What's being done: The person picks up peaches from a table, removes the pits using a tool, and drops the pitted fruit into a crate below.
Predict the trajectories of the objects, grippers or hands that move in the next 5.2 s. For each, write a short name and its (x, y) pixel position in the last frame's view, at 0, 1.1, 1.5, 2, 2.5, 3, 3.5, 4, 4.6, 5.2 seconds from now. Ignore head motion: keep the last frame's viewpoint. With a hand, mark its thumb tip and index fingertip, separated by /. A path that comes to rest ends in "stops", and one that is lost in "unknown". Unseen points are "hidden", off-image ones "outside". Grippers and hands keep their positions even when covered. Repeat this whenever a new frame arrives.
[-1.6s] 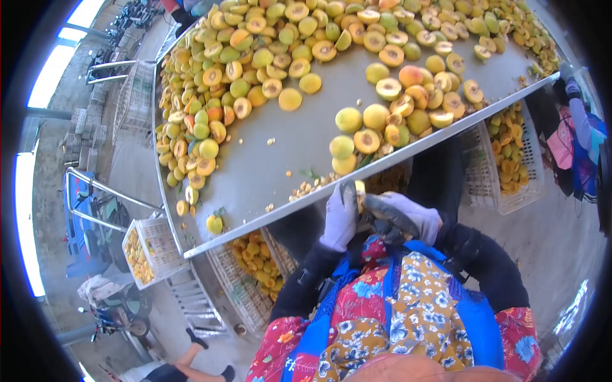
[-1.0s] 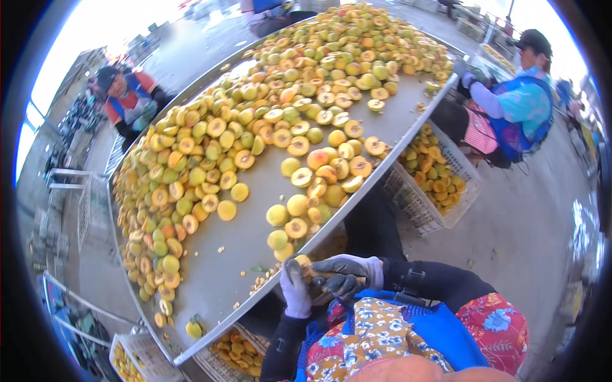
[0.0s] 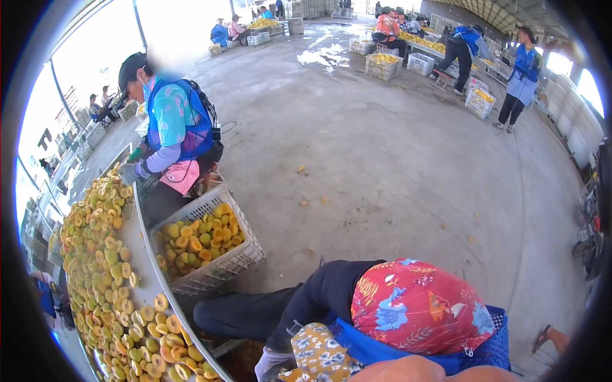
wooden-handled pitting tool: hidden hidden (272, 381) outside outside outside outside outside (284, 377) outside
left hand: (236, 363)/(220, 362) outside outside outside outside outside outside outside outside/(270, 381) outside
right hand: (255, 380)/outside (265, 381)/(280, 376) outside/(283, 377) outside outside outside outside outside (273, 378)/(291, 377) (261, 381)/(280, 381)

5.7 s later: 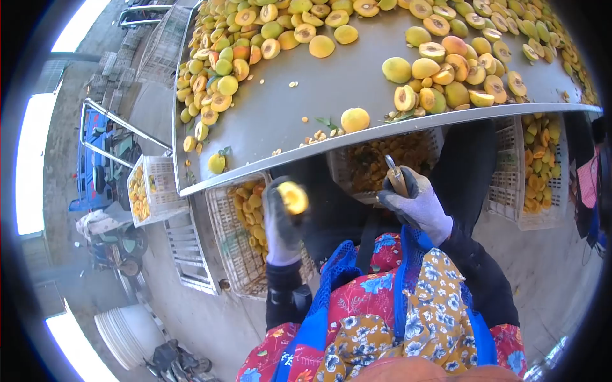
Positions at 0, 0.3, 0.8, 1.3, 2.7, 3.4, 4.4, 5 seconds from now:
wooden-handled pitting tool: (396, 176) (383, 168) (411, 155) (410, 161) (389, 191) (394, 193) (398, 196) (409, 186)
yellow-green peach half: (293, 198) (361, 177) (337, 188) hidden hidden hidden hidden hidden
yellow peach half: (355, 120) (355, 120) (355, 120) (354, 117) (379, 182) (385, 181) (393, 180) (376, 179)
left hand: (271, 191)/(283, 180) (346, 175)/(359, 162) (318, 178)/(334, 168) (356, 117)/(331, 111) (363, 164)/(378, 159) (379, 161)/(388, 168) (385, 159)/(402, 166) (360, 157)/(383, 159)
right hand: (384, 193)/(390, 185) (366, 193)/(376, 165) (397, 168)/(406, 154) (402, 173)/(414, 159) (386, 205)/(397, 190) (388, 202)/(387, 202) (399, 190)/(396, 209) (419, 177)/(405, 199)

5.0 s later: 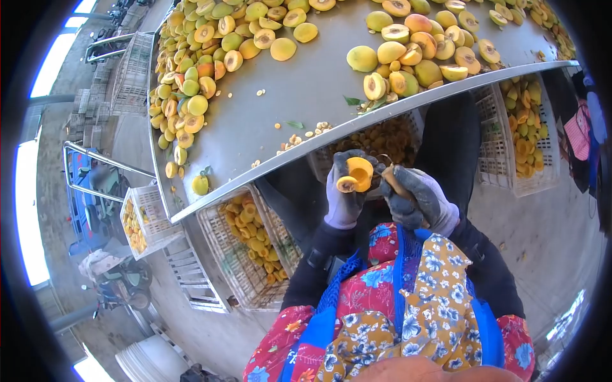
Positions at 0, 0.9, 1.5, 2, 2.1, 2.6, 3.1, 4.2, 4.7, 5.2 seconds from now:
wooden-handled pitting tool: (391, 177) (413, 150) (375, 144) (366, 145) (368, 145) (381, 140) (392, 145) (383, 130) (378, 151) (372, 147)
yellow peach half with brown pit: (374, 86) (380, 85) (355, 136) (357, 128) (357, 128) (347, 126) hidden hidden hidden hidden
greenish-yellow peach half: (361, 58) (361, 58) (361, 58) (361, 58) (361, 58) (361, 58) (361, 58) (357, 132) (362, 148) (365, 138)
left hand: (336, 155)/(361, 153) (370, 89)/(362, 66) (331, 112)/(360, 124) (345, 120)/(350, 114) (351, 124)/(351, 114) (323, 113)/(351, 117) (321, 80)/(305, 61) (339, 110)/(354, 107) (355, 133)/(352, 119) (350, 120)/(358, 117)
right hand: (400, 166)/(389, 191) (414, 156)/(413, 162) (377, 159)/(384, 141) (366, 149)/(371, 160) (371, 139)/(371, 166) (390, 125)/(379, 155) (394, 138)/(392, 158) (376, 146)/(386, 128) (378, 169)/(389, 151) (368, 143)/(368, 170)

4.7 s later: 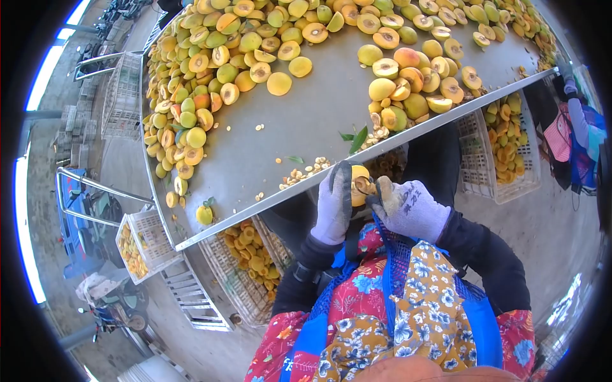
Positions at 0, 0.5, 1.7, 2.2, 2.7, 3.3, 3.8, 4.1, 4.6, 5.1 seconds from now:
wooden-handled pitting tool: (374, 189) (370, 189) (383, 182) (384, 190) (387, 191) (397, 175) (404, 157) (380, 172) (385, 162) (373, 189)
greenish-yellow peach half: (359, 184) (361, 174) (370, 175) (377, 178) (374, 168) hidden hidden hidden hidden hidden
golden peach half: (382, 89) (382, 89) (382, 89) (382, 89) (382, 89) (382, 89) (361, 118) (362, 163) (359, 168) (356, 183)
left hand: (355, 178)/(351, 163) (350, 165)/(356, 159) (365, 173)/(362, 162) (369, 171)/(371, 165) (367, 170)/(371, 154) (274, 176)/(257, 164) (349, 99)/(366, 109) (348, 152)/(359, 141) (345, 162)/(355, 149) (336, 172)/(354, 166)
right hand: (374, 204)/(383, 189) (367, 187)/(367, 208) (386, 180)/(383, 204) (388, 188)/(386, 210) (391, 179)/(386, 202) (397, 171)/(398, 190) (405, 168)/(409, 164) (379, 186)/(391, 175) (374, 175)/(373, 167) (371, 201)/(381, 190)

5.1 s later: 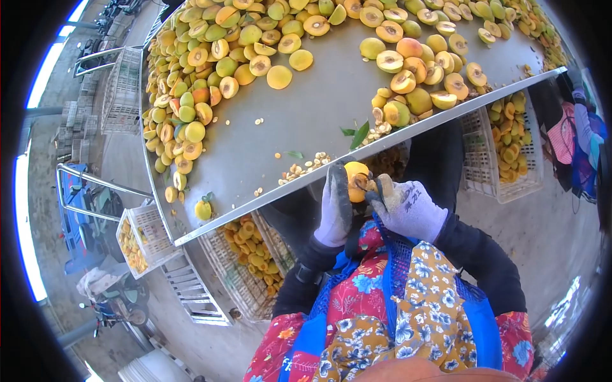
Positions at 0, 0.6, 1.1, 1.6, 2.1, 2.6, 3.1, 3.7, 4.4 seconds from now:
wooden-handled pitting tool: (374, 186) (374, 192) (388, 184) (376, 180) (359, 154) (364, 173) (368, 183) (371, 183) (371, 187)
golden peach half: (357, 180) (356, 174) (339, 176) hidden hidden hidden hidden hidden hidden
orange-yellow peach half: (279, 77) (279, 77) (279, 77) (279, 77) (325, 139) (347, 170) (351, 179) (359, 171) (363, 168)
left hand: (336, 168)/(355, 163) (349, 174)/(351, 157) (315, 168)/(334, 160) (270, 97)/(249, 90) (296, 127)/(328, 127) (333, 159)/(344, 147) (343, 173)/(348, 141) (353, 165)/(351, 151) (350, 161)/(360, 151)
right hand: (372, 200)/(382, 188) (380, 177)/(376, 205) (395, 172)/(388, 199) (379, 182)/(382, 192) (363, 169)/(366, 154) (368, 191)/(375, 171) (373, 198)/(381, 179) (371, 193)/(372, 193) (377, 177)/(376, 204)

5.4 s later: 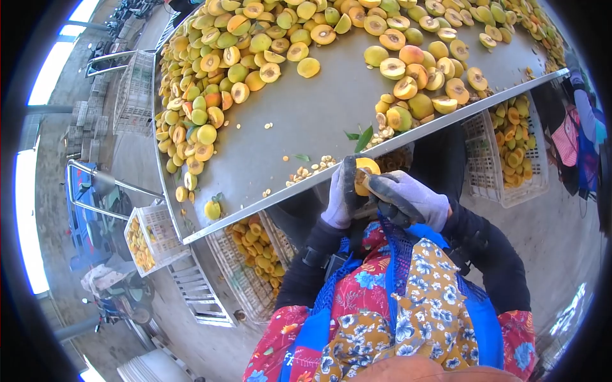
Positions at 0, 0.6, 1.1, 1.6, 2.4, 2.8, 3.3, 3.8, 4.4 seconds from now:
wooden-handled pitting tool: (374, 181) (392, 163) (418, 146) (433, 147) (365, 181) (362, 189) (367, 189) (374, 193) (395, 179)
orange-yellow peach half: (365, 175) (339, 182) hidden hidden hidden hidden hidden hidden hidden
orange peach half: (405, 89) (405, 89) (405, 89) (391, 90) (351, 177) (353, 174) (355, 173) (370, 176) (279, 215)
left hand: (358, 166)/(366, 159) (314, 175)/(331, 169) (370, 105)/(355, 96) (401, 98)/(381, 76) (327, 160)/(350, 163) (336, 166)/(344, 162) (341, 164)/(353, 158) (352, 159)/(370, 166) (275, 210)/(267, 202)
right hand: (372, 181)/(375, 197) (388, 170)/(388, 177) (413, 152)/(413, 153) (426, 157)/(426, 157) (368, 196)/(377, 181) (360, 200)/(365, 197) (371, 176)/(368, 200) (377, 182)/(378, 205) (395, 170)/(393, 189)

